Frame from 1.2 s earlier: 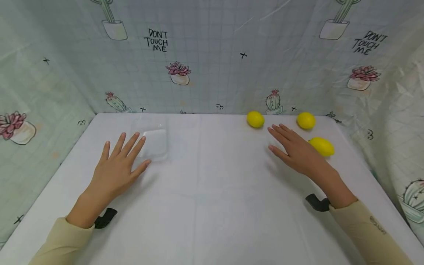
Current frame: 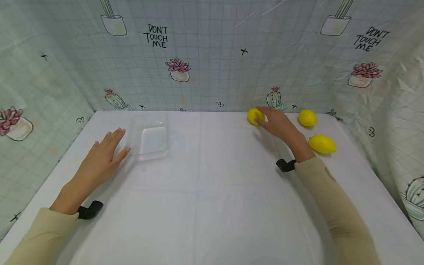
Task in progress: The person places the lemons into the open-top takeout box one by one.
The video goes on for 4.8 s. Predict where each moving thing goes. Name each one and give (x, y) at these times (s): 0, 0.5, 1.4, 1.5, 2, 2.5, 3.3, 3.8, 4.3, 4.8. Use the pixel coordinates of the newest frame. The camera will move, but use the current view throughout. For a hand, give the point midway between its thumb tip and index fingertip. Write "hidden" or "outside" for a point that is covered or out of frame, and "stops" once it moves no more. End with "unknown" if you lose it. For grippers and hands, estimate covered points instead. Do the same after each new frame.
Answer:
yellow lemon: (256, 116) (256, 116) (256, 117) (256, 117) (256, 116) (254, 119) (253, 120) (234, 122) (221, 123) (205, 123)
left hand: (123, 140) (127, 136) (127, 135) (127, 135) (127, 136) (129, 135) (129, 135) (131, 135) stops
right hand: (255, 114) (251, 110) (251, 112) (252, 112) (252, 116) (254, 119) (251, 122) (233, 124) (219, 124) (203, 123)

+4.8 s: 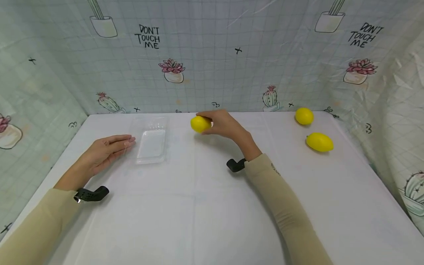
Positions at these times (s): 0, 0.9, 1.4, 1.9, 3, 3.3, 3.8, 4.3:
yellow lemon: (201, 124) (174, 120) (164, 119) (155, 123) (145, 150) stops
right hand: (198, 125) (170, 122) (160, 121) (148, 124) (159, 125) (194, 129) (257, 138) (316, 139)

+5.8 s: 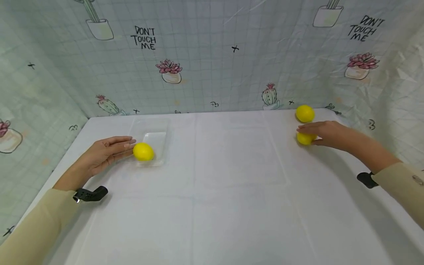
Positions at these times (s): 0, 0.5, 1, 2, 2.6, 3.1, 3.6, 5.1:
yellow lemon: (307, 137) (308, 138) (307, 137) (307, 139) (306, 141) (296, 142) (287, 143) (257, 139)
right hand: (306, 140) (308, 138) (307, 138) (304, 145) (302, 146) (292, 146) (283, 147) (252, 142)

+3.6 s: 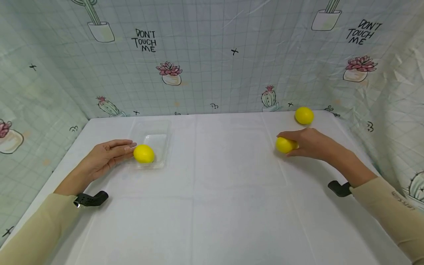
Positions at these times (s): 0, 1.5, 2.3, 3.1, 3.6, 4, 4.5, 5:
yellow lemon: (286, 144) (256, 141) (229, 142) (201, 135) (180, 130) (162, 125) (148, 120) (144, 116)
right hand: (282, 148) (251, 144) (225, 146) (195, 138) (173, 134) (154, 129) (140, 124) (135, 116)

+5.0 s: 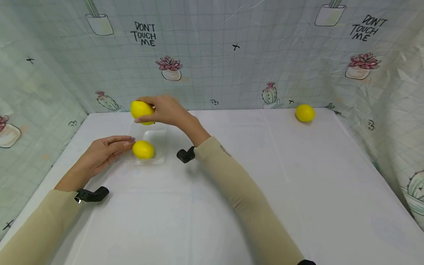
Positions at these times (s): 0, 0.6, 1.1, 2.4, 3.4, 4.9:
yellow lemon: (143, 112) (147, 115) (153, 135) stops
yellow lemon: (305, 113) (305, 113) (305, 113) (305, 113) (301, 120) (300, 127)
right hand: (134, 112) (138, 111) (150, 113) (291, 105) (300, 119) (296, 122)

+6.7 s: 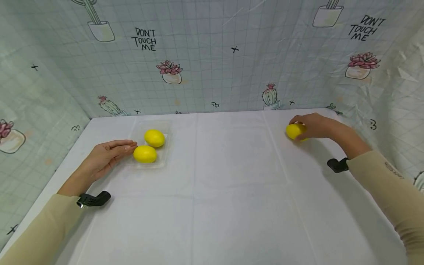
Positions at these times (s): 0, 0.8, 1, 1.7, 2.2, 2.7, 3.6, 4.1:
yellow lemon: (297, 131) (290, 119) (287, 119) (283, 120) (281, 119) (277, 120) (271, 122) (270, 121)
right hand: (292, 133) (286, 120) (284, 120) (280, 120) (277, 120) (274, 121) (269, 125) (268, 125)

